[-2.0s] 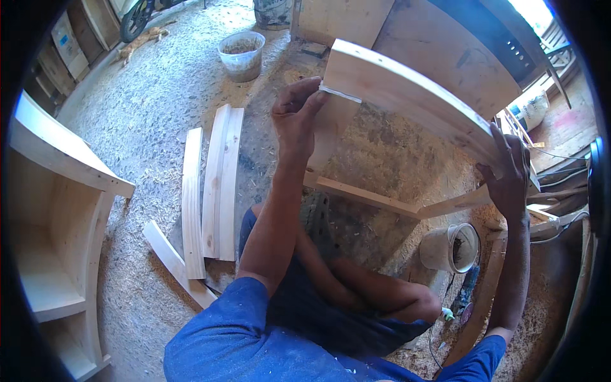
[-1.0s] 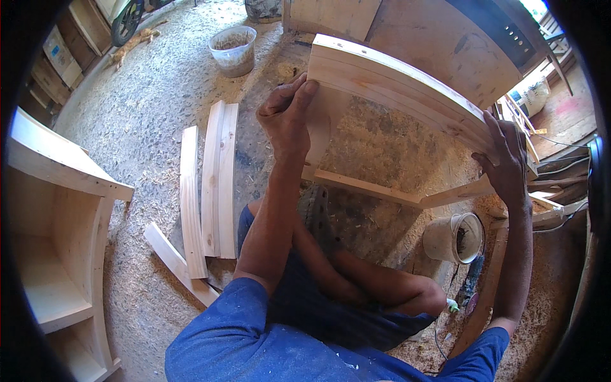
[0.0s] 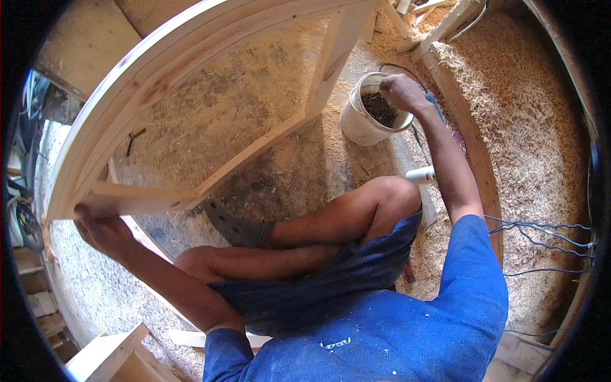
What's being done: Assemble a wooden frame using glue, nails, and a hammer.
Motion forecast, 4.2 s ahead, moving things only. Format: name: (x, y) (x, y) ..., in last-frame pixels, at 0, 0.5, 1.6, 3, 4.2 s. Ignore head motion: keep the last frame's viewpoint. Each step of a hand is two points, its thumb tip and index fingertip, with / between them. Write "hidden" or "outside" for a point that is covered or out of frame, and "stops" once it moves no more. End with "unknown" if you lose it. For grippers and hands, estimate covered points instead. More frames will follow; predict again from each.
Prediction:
pine top rail plank with drilled holes: (153, 67) (152, 69) (211, 43) (121, 126) (155, 74)
pine wooden frame: (253, 151) (256, 148) (265, 143) (177, 221) (261, 146)
left hand: (78, 208)/(75, 193) (73, 215)/(73, 198) (101, 195)/(97, 190) (112, 180)/(100, 167) (84, 211)/(80, 194)
right hand: (385, 88)/(385, 88) (375, 98)/(375, 96) (388, 90)/(391, 90) unknown

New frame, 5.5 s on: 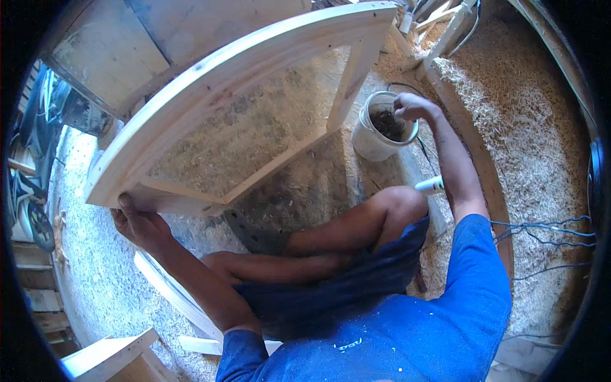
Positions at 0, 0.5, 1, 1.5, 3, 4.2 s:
pine top rail plank with drilled holes: (220, 76) (225, 89) (182, 124) (179, 124) (209, 84) (208, 79)
pine wooden frame: (277, 164) (261, 178) (225, 203) (219, 205) (254, 209) (247, 206)
claw hammer with red handle: (420, 282) hidden hidden hidden hidden (470, 249)
left hand: (134, 180)/(133, 167) (158, 173)/(147, 162) (165, 167)/(152, 153) (163, 168)/(150, 153) (156, 154)/(146, 140) (154, 155)/(146, 143)
right hand: (421, 116)/(424, 114) (376, 41)/outside (95, 151)/(61, 136) (95, 147)/(65, 132) (306, 135)/(299, 47) (469, 196)/(466, 182)

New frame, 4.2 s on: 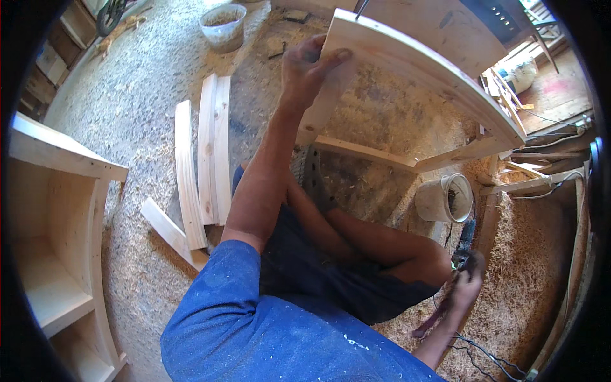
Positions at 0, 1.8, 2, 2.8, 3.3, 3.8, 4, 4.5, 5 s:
pine top rail plank with drilled holes: (437, 72) (422, 73) (447, 79) (428, 64) (407, 62) (404, 57) (400, 52) (402, 50) (413, 76)
pine wooden frame: (368, 152) (359, 148) (374, 148) (379, 149) (396, 154) (390, 157) (385, 155) (386, 155) (390, 149)
claw hammer with red handle: (449, 301) (498, 53) (493, 71) (466, 134) (378, 217) (389, 216) stops
long steel nail: hidden hidden hidden hidden hidden hidden hidden (450, 199) (488, 160)
left hand: (346, 55)/(344, 41) (345, 63)/(342, 49) (359, 60)/(356, 45) (351, 63)/(349, 46) (323, 51)/(318, 37) (302, 43)/(300, 33) (295, 43)/(294, 32) (300, 42)/(297, 30) (314, 62)/(304, 45)
right hand: (461, 270)/(465, 261) (493, 40)/(493, 35) unknown

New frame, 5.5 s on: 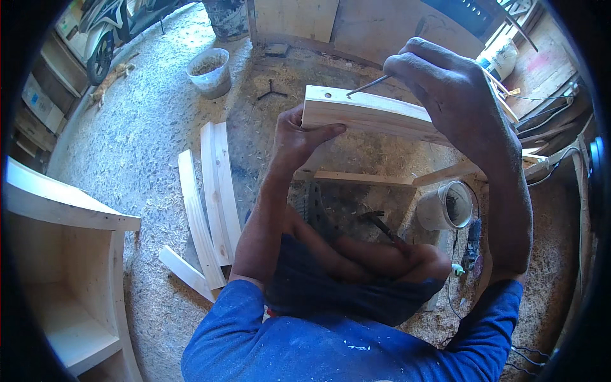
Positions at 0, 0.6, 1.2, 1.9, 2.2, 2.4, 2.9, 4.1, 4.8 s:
pine top rail plank with drilled holes: (401, 117) (407, 119) (409, 119) (407, 120) (406, 108) (418, 110) (421, 112) (422, 106) (402, 110)
pine wooden frame: (363, 179) (363, 178) (360, 177) (362, 182) (364, 186) (359, 190) (350, 189) (365, 187) (359, 191)
claw hammer with red handle: (390, 234) (390, 234) (390, 234) (390, 234) (390, 234) (390, 234) (405, 210) hidden (413, 115)
long steel nail: (368, 85) (358, 83) (360, 80) (360, 85) (360, 77) (357, 79) (357, 79) (357, 79) hidden
left hand: (341, 129)/(335, 110) (342, 130)/(337, 112) (342, 130)/(337, 113) (342, 129)/(336, 110) (340, 120)/(335, 103) (340, 116)/(334, 100) (339, 117)/(336, 100) (346, 112)/(342, 96) (340, 119)/(336, 103)
right hand: (405, 78)/(397, 65) (384, 68)/(371, 51) (393, 65)/(377, 52) (385, 70)/(374, 54) (383, 63)/(369, 41) (423, 139)/(424, 135) (404, 222)/(404, 201) unknown

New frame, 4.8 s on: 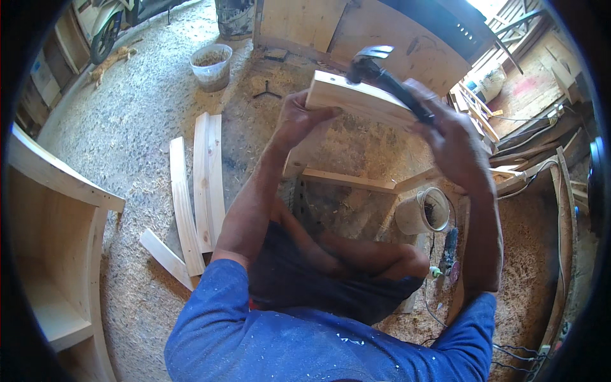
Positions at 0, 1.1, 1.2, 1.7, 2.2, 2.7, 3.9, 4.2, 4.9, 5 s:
pine top rail plank with drilled holes: (393, 110) (374, 99) (353, 88) (352, 88) (363, 85) (379, 89) (384, 87) (375, 86) (360, 96) (359, 95)
pine wooden frame: (349, 180) (342, 175) (328, 169) (376, 176) (382, 178) (386, 186) (390, 178) (386, 172) (377, 170) (376, 170)
claw hammer with red handle: (406, 98) (363, 234) (361, 240) stops
long steel nail: hidden hidden hidden hidden hidden hidden (435, 203) (449, 199) (452, 126) (452, 128)
left hand: (338, 112)/(336, 99) (273, 74)/(273, 75) (242, 56)/(243, 60) (420, 136)/(430, 111) (420, 147)/(412, 125) (417, 138)/(426, 117) (417, 133)/(428, 109) (417, 137)/(418, 109) (423, 151)/(418, 125) (422, 151)/(418, 124)
right hand: (425, 115)/(422, 89) (357, 229)/(361, 224) (372, 218)/(376, 211) (426, 162)/(433, 154) (421, 158)/(432, 148) (433, 169)/(440, 155) (446, 198)/(444, 199) (468, 195)/(463, 192) (480, 126)/(482, 118) (479, 127)/(482, 119)

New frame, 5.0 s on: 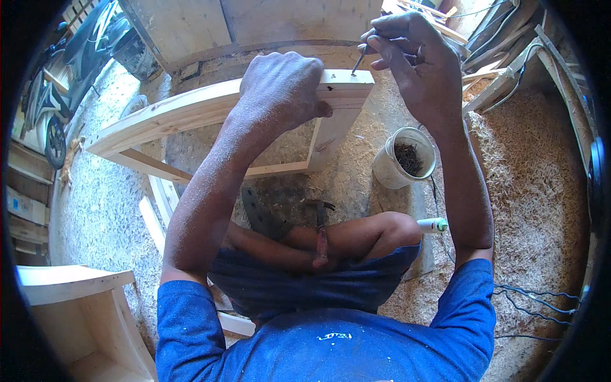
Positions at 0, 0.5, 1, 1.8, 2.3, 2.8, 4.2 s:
pine top rail plank with drilled holes: (205, 107) (208, 106) (199, 106) (181, 102) (183, 103) (180, 107) (202, 106)
pine wooden frame: (272, 170) (272, 170) (268, 182) (282, 184) (284, 181) (281, 181) (266, 176)
claw hammer with red handle: (321, 232) (321, 232) (321, 232) (337, 211) (398, 179) (397, 174) hidden
left hand: (325, 113)/(304, 84) (324, 114)/(303, 85) (322, 109)/(305, 80) (321, 98)/(311, 69) (317, 92)/(307, 64) (321, 98)/(309, 68) (334, 106)/(324, 81)
right hand: (376, 40)/(376, 26) (373, 39)/(373, 28) (369, 38)/(373, 42) (328, 197)/(336, 181) (380, 150)/(387, 128) (379, 149)/(383, 121) unknown

